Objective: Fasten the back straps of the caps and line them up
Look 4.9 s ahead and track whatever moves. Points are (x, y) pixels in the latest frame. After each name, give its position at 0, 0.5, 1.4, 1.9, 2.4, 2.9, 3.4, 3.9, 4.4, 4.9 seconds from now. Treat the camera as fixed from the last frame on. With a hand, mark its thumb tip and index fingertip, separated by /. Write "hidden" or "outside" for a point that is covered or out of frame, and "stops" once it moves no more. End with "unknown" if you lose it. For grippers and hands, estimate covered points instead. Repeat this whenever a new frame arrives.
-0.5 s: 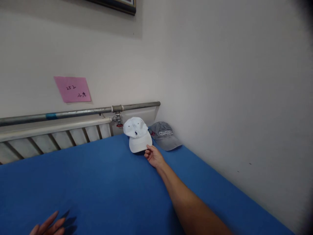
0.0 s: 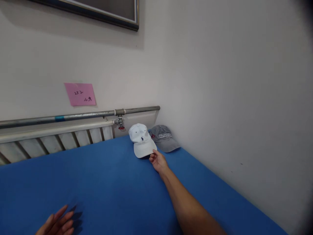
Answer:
white CK cap: outside outside outside outside outside outside outside (73, 185) (101, 179) outside
right hand: (154, 147)/(152, 148) (156, 154)/(157, 153) (148, 158)/(150, 154) (147, 162)/(148, 158) (124, 189)/(122, 188) (125, 189)/(122, 189) (126, 188)/(122, 189) (122, 186)/(119, 184) (126, 184)/(128, 177) (117, 200)/(117, 210)

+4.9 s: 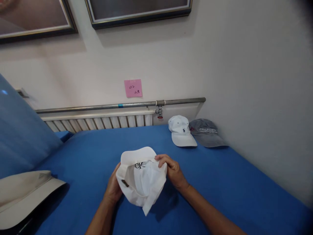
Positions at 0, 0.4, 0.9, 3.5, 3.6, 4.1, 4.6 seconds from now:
left hand: (125, 165)/(128, 161) (126, 167)/(122, 158) (131, 173)/(135, 175) (138, 171)/(140, 171) (138, 171)/(141, 171) (139, 172)/(141, 170) (139, 175)/(141, 173)
right hand: (160, 163)/(160, 169) (163, 170)/(160, 174) (164, 173)/(162, 177) (147, 201)/(143, 204) (150, 179)/(146, 186) (151, 172)/(152, 173) (151, 173)/(150, 175)

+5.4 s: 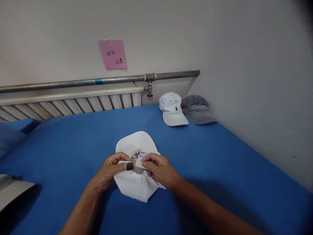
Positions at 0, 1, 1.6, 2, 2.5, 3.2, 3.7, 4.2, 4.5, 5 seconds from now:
right hand: (142, 163)/(142, 166) (139, 166)/(138, 168) (139, 165)/(138, 167) (139, 163)/(139, 166) (140, 163)/(140, 165) (139, 166)/(138, 166) (138, 163)/(139, 163) (138, 164)/(139, 163) (141, 166)/(139, 162) (144, 172)/(142, 166)

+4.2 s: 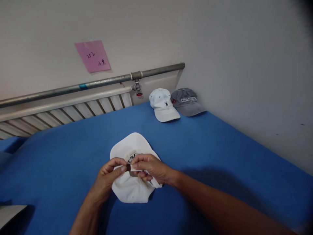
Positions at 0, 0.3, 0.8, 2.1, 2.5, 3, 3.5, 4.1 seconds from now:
white CK cap: (134, 168) (134, 168) (133, 169) (135, 173) (133, 173) (134, 174) stops
left hand: (126, 166)/(124, 165) (126, 167)/(125, 164) (124, 172)/(124, 168) (131, 183)/(131, 174) (127, 175)/(129, 186) (131, 187)/(130, 194) (127, 187)/(127, 197) (127, 188)/(123, 192)
right hand: (132, 167)/(134, 166) (135, 168)/(133, 164) (139, 174)/(136, 168) (135, 185)/(134, 183) (133, 186)/(136, 185) (132, 190)/(140, 192) (131, 188)/(141, 192) (133, 190)/(137, 189)

